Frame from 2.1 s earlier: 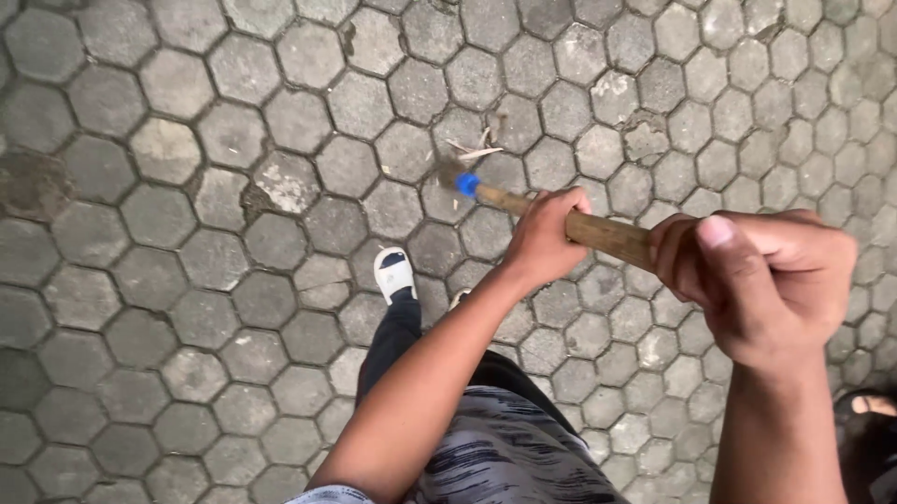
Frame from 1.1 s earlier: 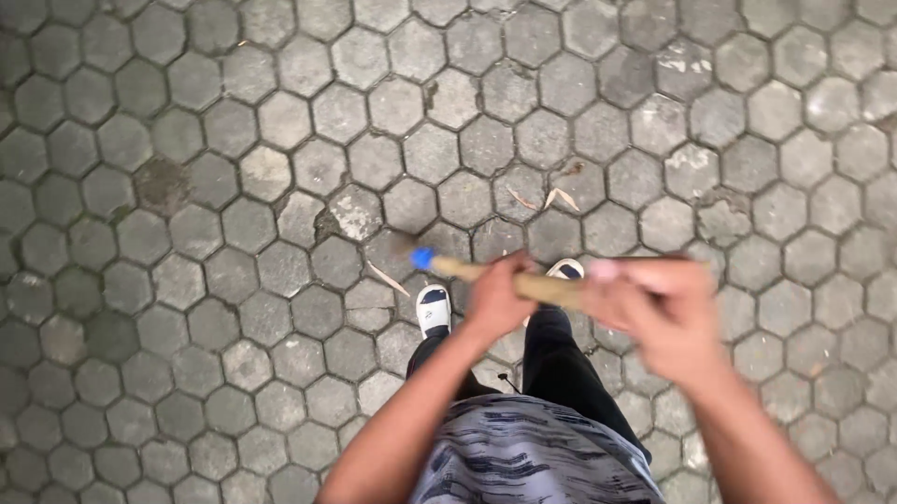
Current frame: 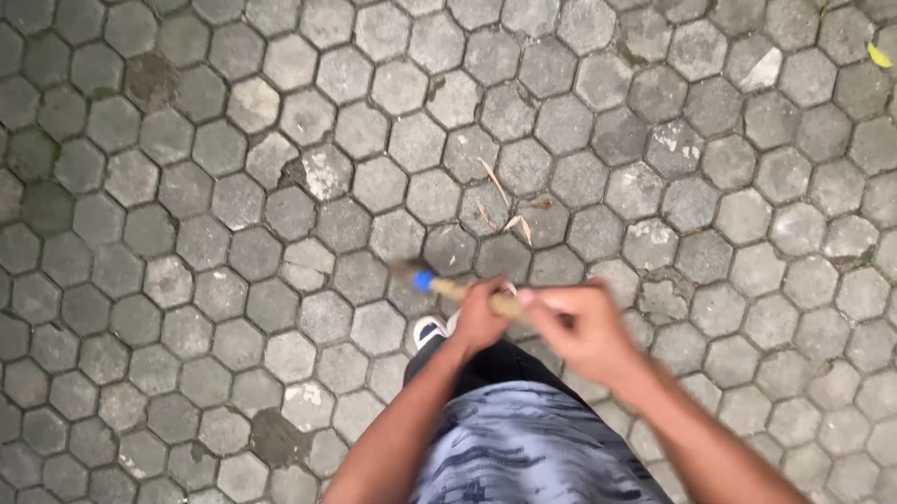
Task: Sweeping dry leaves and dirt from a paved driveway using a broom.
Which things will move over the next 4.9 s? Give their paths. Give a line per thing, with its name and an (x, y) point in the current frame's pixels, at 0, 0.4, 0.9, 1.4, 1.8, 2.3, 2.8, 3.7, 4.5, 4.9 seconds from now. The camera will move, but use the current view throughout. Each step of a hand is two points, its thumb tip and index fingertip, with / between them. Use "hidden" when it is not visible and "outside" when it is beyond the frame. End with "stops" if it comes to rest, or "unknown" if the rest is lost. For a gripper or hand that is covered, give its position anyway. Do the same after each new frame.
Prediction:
wooden-handled broom with blue collar: (474, 297) (621, 251) (685, 182) (598, 35) outside outside outside outside outside outside
left hand: (514, 309)/(507, 294) (624, 275)/(633, 252) (698, 223)/(693, 205) (606, 108)/(606, 96) outside outside outside outside outside outside
right hand: (526, 302)/(519, 316) (748, 280)/(725, 314) (758, 204)/(777, 246) outside/(701, 24) outside outside outside outside outside outside

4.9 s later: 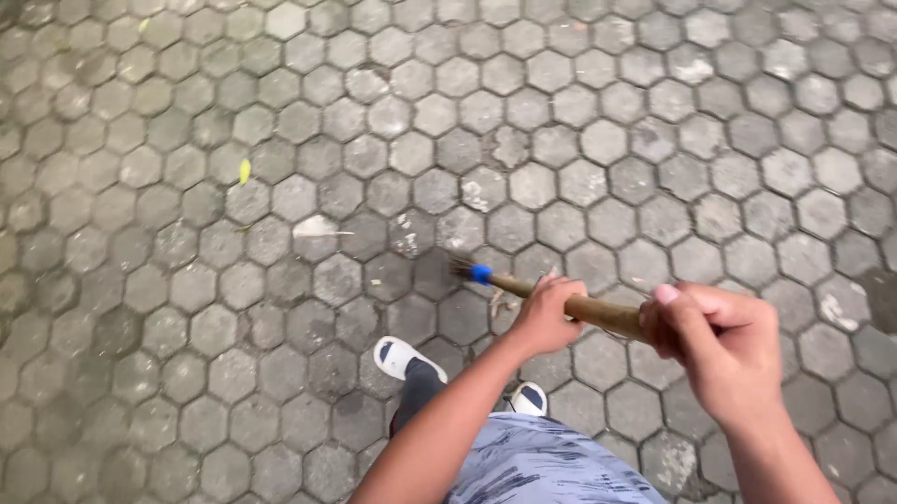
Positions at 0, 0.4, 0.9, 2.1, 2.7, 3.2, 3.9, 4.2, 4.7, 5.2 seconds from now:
wooden-handled broom with blue collar: (561, 301) (613, 343) (539, 287) (454, 265) (536, 275) (483, 192) (428, 60) (408, 33) (428, 34) outside
left hand: (577, 317)/(575, 304) (632, 369)/(635, 346) (559, 311)/(560, 293) (479, 300)/(484, 290) (554, 291)/(558, 284) (504, 227)/(506, 209) (459, 105)/(460, 91) (446, 92)/(442, 73) (460, 85)/(458, 73) (512, 47)/(511, 39)
right hand: (658, 286)/(657, 337) (653, 366)/(672, 401) (659, 293)/(673, 347) (489, 225)/(491, 265) (608, 295)/(609, 343) (507, 184)/(524, 213) (429, 32)/(450, 48) outside outside/(467, 3) outside

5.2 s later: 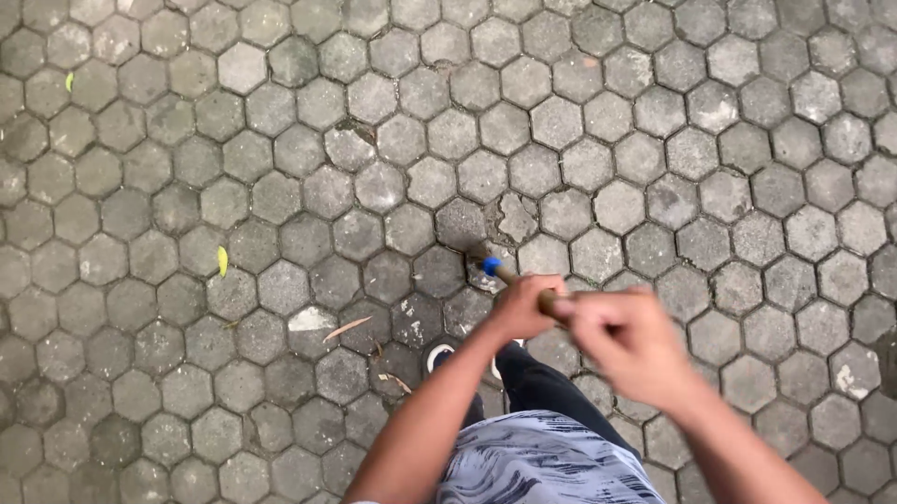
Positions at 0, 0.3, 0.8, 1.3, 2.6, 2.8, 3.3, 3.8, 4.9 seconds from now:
wooden-handled broom with blue collar: (530, 291) (480, 270) (535, 255) (451, 431) (500, 414) (473, 387) (455, 477) (221, 359) (143, 444)
left hand: (557, 309)/(556, 301) (497, 289)/(496, 274) (557, 263)/(555, 259) (479, 388)/(461, 385) (502, 338)/(493, 343) (470, 321)/(462, 330) (452, 414)/(439, 419) (268, 275)/(270, 287) (203, 392)/(192, 386)
right hand: (568, 314)/(604, 344) (554, 291)/(579, 312) (592, 249)/(626, 271) (451, 372)/(500, 380) (518, 472)/(558, 441) (481, 417)/(524, 383) (426, 477)/(461, 446) (172, 412)/(221, 392) (55, 434)/(99, 416)

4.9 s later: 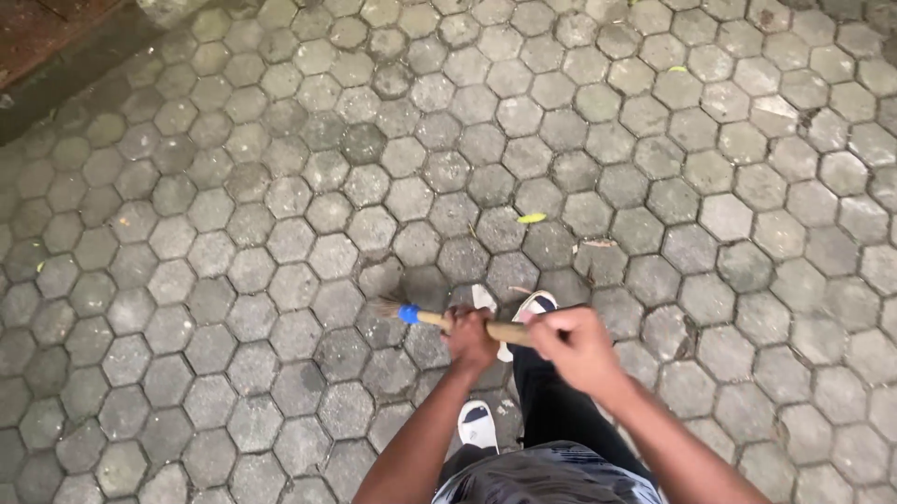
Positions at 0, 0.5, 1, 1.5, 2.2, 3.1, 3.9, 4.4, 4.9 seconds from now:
wooden-handled broom with blue collar: (469, 325) (643, 131) (618, 134) (680, 76) (611, 186) (563, 377) (597, 402) outside outside
left hand: (491, 332)/(493, 318) (673, 164)/(656, 157) (634, 174)/(626, 170) (671, 138)/(676, 124) (576, 241)/(583, 241) (535, 378)/(547, 385) (558, 419)/(579, 413) outside outside
right hand: (528, 322)/(541, 351) (661, 117)/(685, 137) (694, 79)/(707, 106) (819, 32)/(784, 70) (640, 142)/(618, 178) (605, 490)/(553, 503) outside outside outside

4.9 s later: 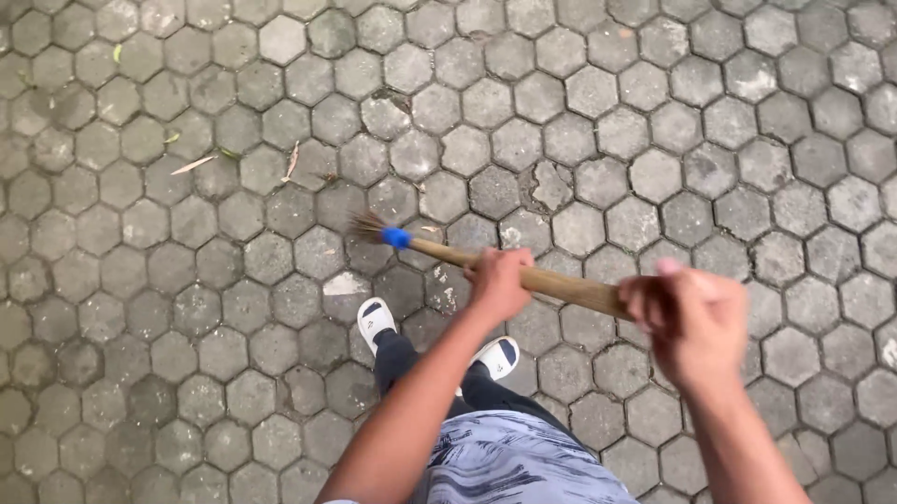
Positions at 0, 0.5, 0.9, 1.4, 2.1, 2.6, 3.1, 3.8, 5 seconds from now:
wooden-handled broom with blue collar: (512, 274) (515, 309) (510, 271) (350, 202) (269, 122) (191, 20) (182, 77) outside outside
left hand: (523, 287)/(528, 275) (531, 326)/(529, 312) (527, 286)/(526, 278) (387, 228)/(387, 220) (320, 164)/(316, 152) (281, 67)/(268, 57) (252, 107)/(245, 110) (215, 18)/(205, 13) outside
right hand: (671, 264)/(670, 326) (581, 290)/(583, 341) (620, 263)/(604, 322) (395, 190)/(400, 230) (279, 79)/(284, 115) outside outside outside outside

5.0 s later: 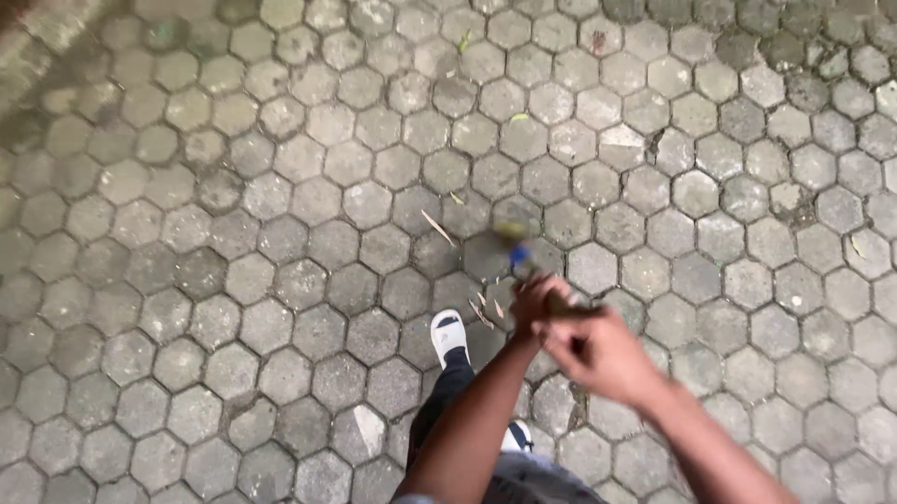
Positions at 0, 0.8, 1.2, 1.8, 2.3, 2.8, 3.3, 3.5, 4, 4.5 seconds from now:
wooden-handled broom with blue collar: (544, 291) (481, 184) (437, 163) (510, 9) (490, 52) outside outside outside (531, 11) (486, 304)
left hand: (551, 308)/(547, 300) (520, 209)/(510, 203) (475, 189)/(467, 183) (546, 47)/(534, 41) (530, 64)/(522, 61) outside outside outside (537, 94)/(534, 86) (462, 369)/(472, 361)
right hand: (543, 333)/(570, 352) (476, 173)/(506, 187) (470, 98)/(499, 126) outside outside/(540, 7) outside outside outside outside (504, 276)/(458, 303)

